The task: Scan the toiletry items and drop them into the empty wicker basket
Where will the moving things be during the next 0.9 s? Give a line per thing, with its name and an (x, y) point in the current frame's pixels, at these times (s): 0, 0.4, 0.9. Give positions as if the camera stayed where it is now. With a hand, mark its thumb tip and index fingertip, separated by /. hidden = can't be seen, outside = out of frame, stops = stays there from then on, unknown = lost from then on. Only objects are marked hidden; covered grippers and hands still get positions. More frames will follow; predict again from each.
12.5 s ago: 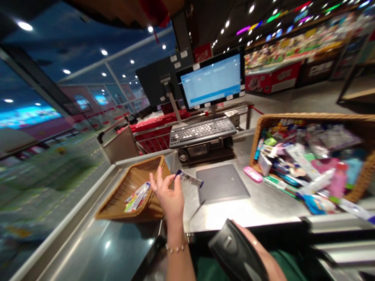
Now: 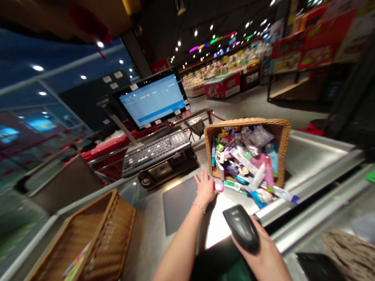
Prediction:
black handheld barcode scanner: (241, 228) (236, 224) (229, 217)
left hand: (219, 192)/(214, 182) (228, 230)/(242, 209) (216, 221)/(232, 200)
right hand: (237, 234)/(238, 216) (237, 229)/(228, 212) (237, 233)/(228, 223)

